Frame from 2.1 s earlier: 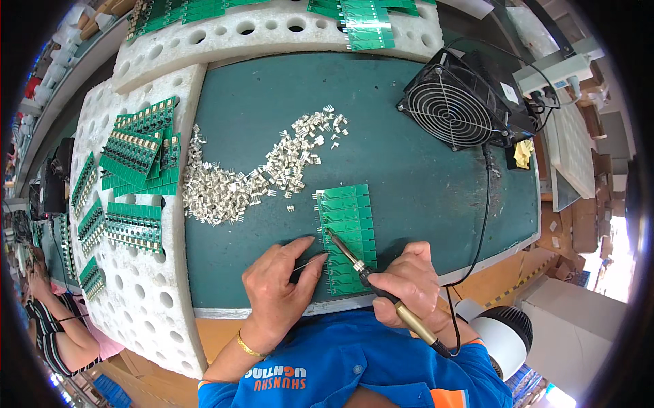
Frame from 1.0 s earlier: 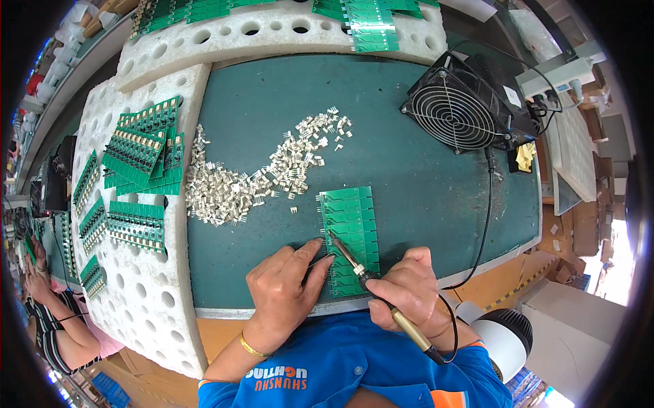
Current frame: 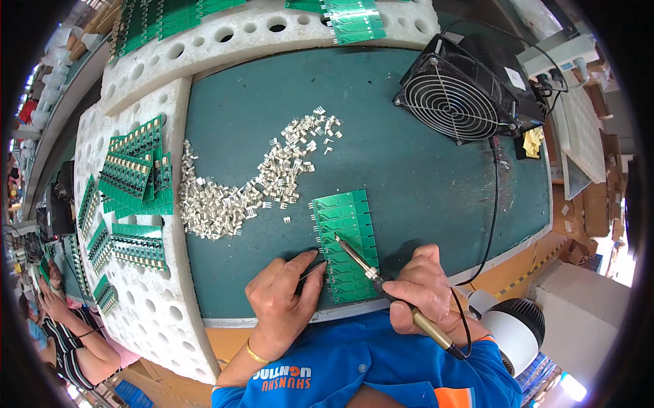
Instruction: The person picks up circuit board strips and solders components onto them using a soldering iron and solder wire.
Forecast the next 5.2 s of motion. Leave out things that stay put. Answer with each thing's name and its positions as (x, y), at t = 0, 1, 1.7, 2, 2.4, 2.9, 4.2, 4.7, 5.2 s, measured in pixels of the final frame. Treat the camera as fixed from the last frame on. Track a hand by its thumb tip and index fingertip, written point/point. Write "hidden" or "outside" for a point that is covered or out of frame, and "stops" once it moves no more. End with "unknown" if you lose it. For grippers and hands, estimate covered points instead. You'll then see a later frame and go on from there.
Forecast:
soldering iron with gold handle: (390, 293) (393, 295) (389, 296) (387, 296) (386, 297) (385, 298) (383, 305) stops
thin solder wire: (308, 273) (308, 265) (312, 259) (312, 259) (314, 259) (316, 258) stops
left hand: (317, 267)/(311, 255) (297, 270)/(291, 276) (308, 264)/(302, 268) (308, 263)/(304, 266) (310, 263)/(305, 267) (310, 263)/(306, 265) (313, 264)/(310, 264) stops
right hand: (380, 301)/(384, 284) (382, 298)/(391, 286) (378, 295)/(384, 288) (377, 294)/(382, 288) (376, 295)/(380, 289) (376, 295)/(379, 290) (371, 306)/(376, 298) stops

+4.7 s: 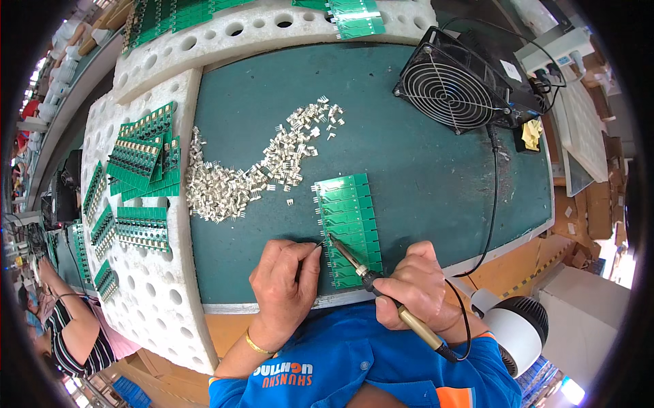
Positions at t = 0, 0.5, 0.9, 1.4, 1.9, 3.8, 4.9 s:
soldering iron with gold handle: (383, 291) (381, 293) (387, 292) (388, 278) (391, 295) (385, 296) hidden
thin solder wire: (320, 244) (321, 244) (315, 244) (307, 249) (318, 250) (324, 250) (325, 252)
left hand: (315, 249)/(312, 248) (316, 249)/(314, 248) (313, 248)/(308, 250) (303, 253)/(296, 257) (313, 256)/(308, 258) (318, 255)/(317, 254) (320, 258)/(319, 257)

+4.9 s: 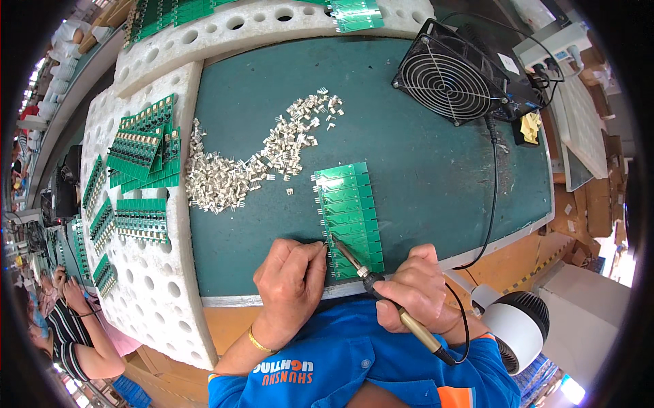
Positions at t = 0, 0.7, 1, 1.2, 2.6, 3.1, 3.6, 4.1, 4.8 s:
thin solder wire: (325, 243) (319, 242) (308, 247) (305, 245) (320, 258) stops
left hand: (320, 249)/(319, 247) (315, 249)/(312, 249) (305, 251)/(299, 255) (301, 251)/(299, 252) (319, 261)/(312, 266) (320, 262)/(313, 266) stops

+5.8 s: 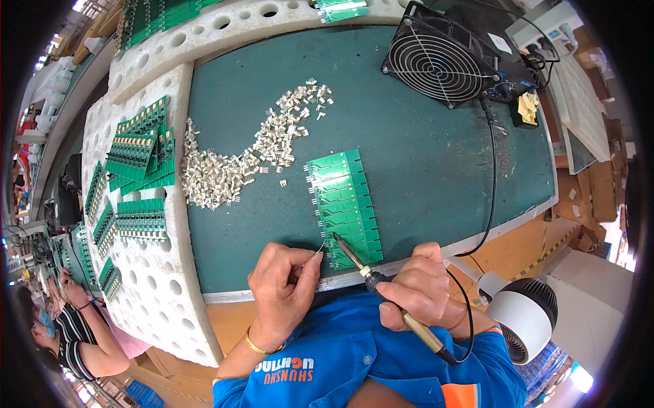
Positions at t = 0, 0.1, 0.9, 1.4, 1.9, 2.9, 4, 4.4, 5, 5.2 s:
right hand: (374, 299)/(381, 286) (375, 298)/(383, 284) (379, 291)/(384, 280) (379, 298)/(385, 288) (379, 295)/(383, 286) (378, 296)/(384, 285) (373, 310)/(381, 293) (371, 313)/(380, 292) (373, 312)/(382, 294) (377, 312)/(387, 293)

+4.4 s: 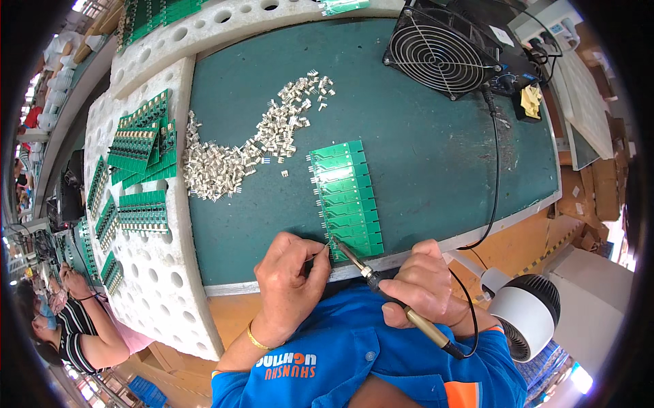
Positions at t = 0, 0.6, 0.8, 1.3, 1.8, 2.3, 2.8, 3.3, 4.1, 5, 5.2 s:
soldering iron with gold handle: (388, 292) (389, 292) (395, 293) (391, 290) (388, 290) (397, 291) (396, 290) (566, 158) (519, 201) (404, 275) (403, 277)
thin solder wire: (325, 246) (326, 244) (319, 247) (311, 251) (310, 244) (312, 244) (313, 245) (313, 259) (326, 258) (320, 241) (322, 240)
right hand: (373, 306)/(382, 284) (375, 305)/(384, 286) (379, 305)/(389, 286) (377, 302)/(386, 285) (373, 301)/(382, 285) (385, 299)/(392, 285) (382, 299)/(391, 284) (568, 144)/(567, 136) (539, 216)/(525, 188) (395, 282)/(395, 267) (393, 284)/(393, 269)

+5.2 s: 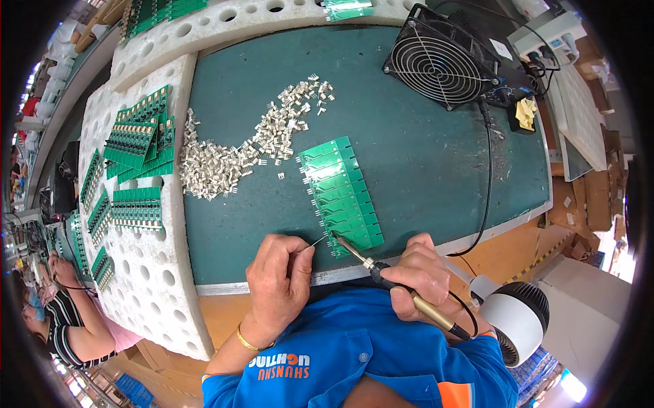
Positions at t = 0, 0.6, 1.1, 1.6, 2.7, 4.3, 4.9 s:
thin solder wire: (316, 243) (316, 241) (318, 242) (319, 242) (310, 281) (314, 278) (314, 277)
right hand: (385, 287)/(385, 273) (388, 288)/(390, 273) (386, 286)/(388, 272) (382, 288)/(384, 274) (379, 290)/(381, 277) (394, 275)/(392, 268) (396, 275)/(395, 267)

